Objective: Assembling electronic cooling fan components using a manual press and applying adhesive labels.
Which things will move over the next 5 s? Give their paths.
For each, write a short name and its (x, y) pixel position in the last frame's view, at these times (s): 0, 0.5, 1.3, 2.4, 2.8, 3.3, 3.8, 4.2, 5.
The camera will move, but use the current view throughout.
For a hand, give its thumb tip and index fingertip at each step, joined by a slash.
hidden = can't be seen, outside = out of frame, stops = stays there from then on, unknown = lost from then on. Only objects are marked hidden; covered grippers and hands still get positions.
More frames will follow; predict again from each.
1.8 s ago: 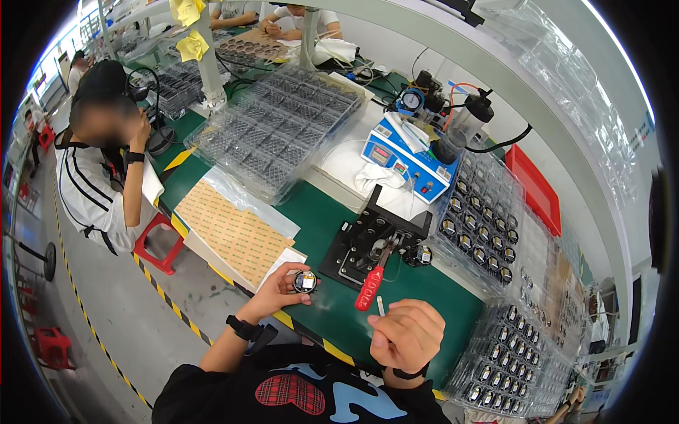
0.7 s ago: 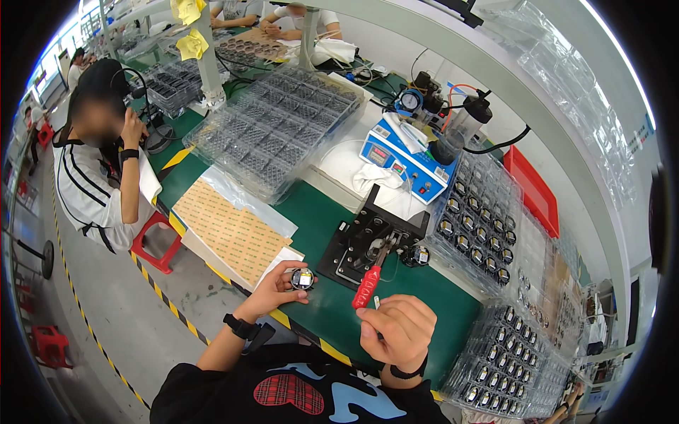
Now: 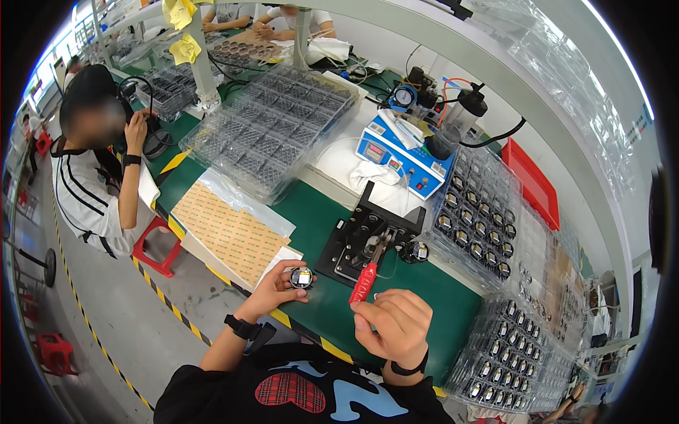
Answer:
round black fan component: (301, 278) (305, 275) (311, 271) (329, 265) (329, 280) (330, 302) (348, 313) (343, 316) (313, 301)
red-handled press lever: (364, 283) (367, 282) hidden hidden hidden (375, 270) (375, 270) (375, 270) (399, 223)
right hand: (357, 311)/(359, 305) (354, 312)/(357, 301) (391, 216)/(372, 222) (404, 171)/(395, 189) (331, 283)/(344, 280) (363, 315)/(376, 297) (357, 319)/(363, 310) (353, 319)/(358, 312) (369, 259)/(355, 231)

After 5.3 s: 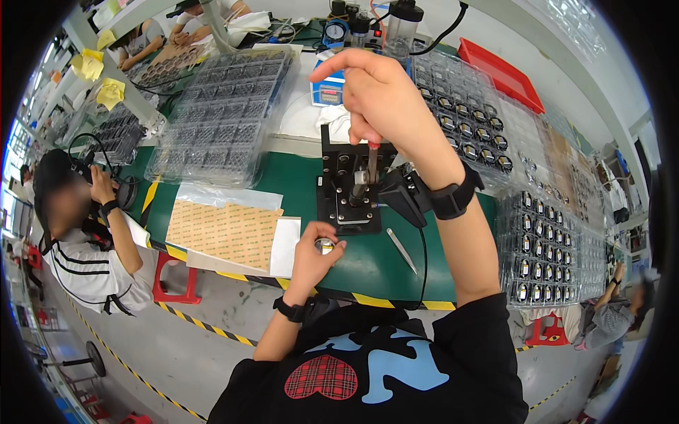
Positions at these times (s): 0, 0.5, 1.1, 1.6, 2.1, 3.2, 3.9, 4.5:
round black fan component: (325, 246) (333, 238) (343, 227) (370, 261) (382, 263) hidden (526, 194) (526, 194)
red-handled press lever: (373, 138) hidden hidden (351, 110) stops
left hand: (346, 246)/(333, 236) (367, 219)/(345, 195) (357, 231)/(343, 214) (387, 272)/(377, 249) (386, 280)/(385, 241) (367, 287)/(369, 240) (364, 279)/(364, 239) (361, 280)/(364, 245)
right hand: (354, 82)/(318, 81) (352, 74)/(325, 81) (357, 78)/(354, 71) (384, 258)/(383, 251) (396, 257)/(397, 253) (373, 264)/(380, 246) (527, 203)/(527, 183) (522, 189)/(528, 182)

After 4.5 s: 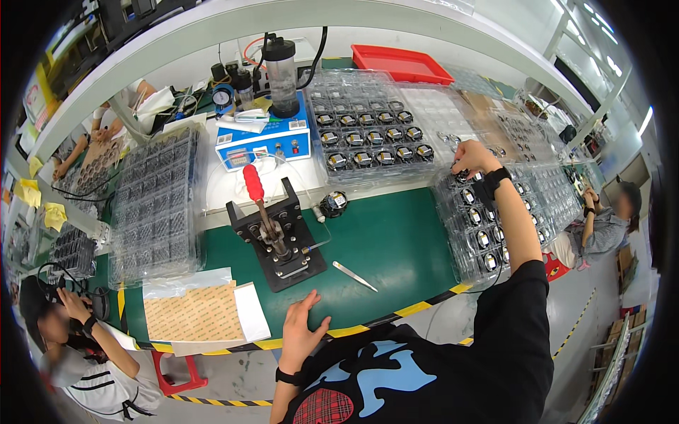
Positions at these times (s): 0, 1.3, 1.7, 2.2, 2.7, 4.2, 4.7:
round black fan component: (462, 174) (497, 162) (493, 179) (498, 181) (498, 181) hidden hidden
clear tray full of fan components: (490, 220) (490, 220) (490, 220) (490, 220) (506, 212) (511, 220) (504, 229)
left hand: (327, 320)/(315, 291) (329, 317)/(313, 285) (328, 316)/(314, 285) (335, 315)/(326, 285) (399, 190)/(405, 172) (377, 134)/(376, 127) (377, 123)/(374, 115)
right hand: (454, 173)/(459, 162) (495, 176)/(497, 159) (494, 194)/(490, 174) (500, 200)/(495, 176) (491, 230)/(492, 188) (497, 286)/(493, 244) (497, 298)/(488, 259)

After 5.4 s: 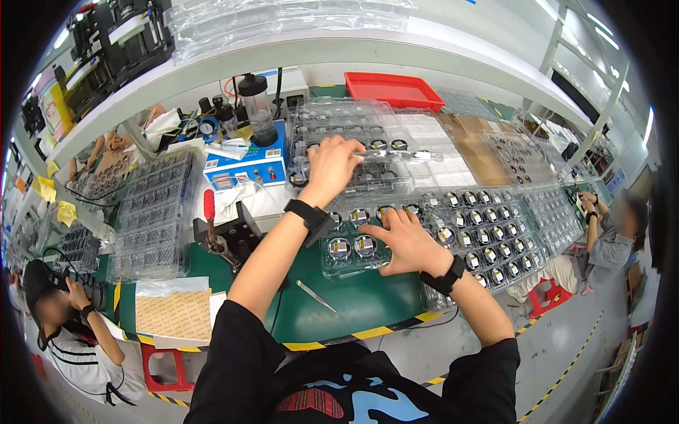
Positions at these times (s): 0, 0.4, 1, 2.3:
clear tray full of fan components: (369, 217) (352, 205) (354, 195) hidden
clear tray partly filled with fan components: (359, 143) (349, 145) (347, 149) (343, 158)
left hand: (359, 160)/(359, 151) (356, 168)/(357, 160) (353, 182)/(356, 175) (295, 193)/(282, 190)
right hand: (385, 266)/(366, 229) (369, 236)/(352, 202) (330, 216)/(323, 196) (398, 164)/(403, 153)

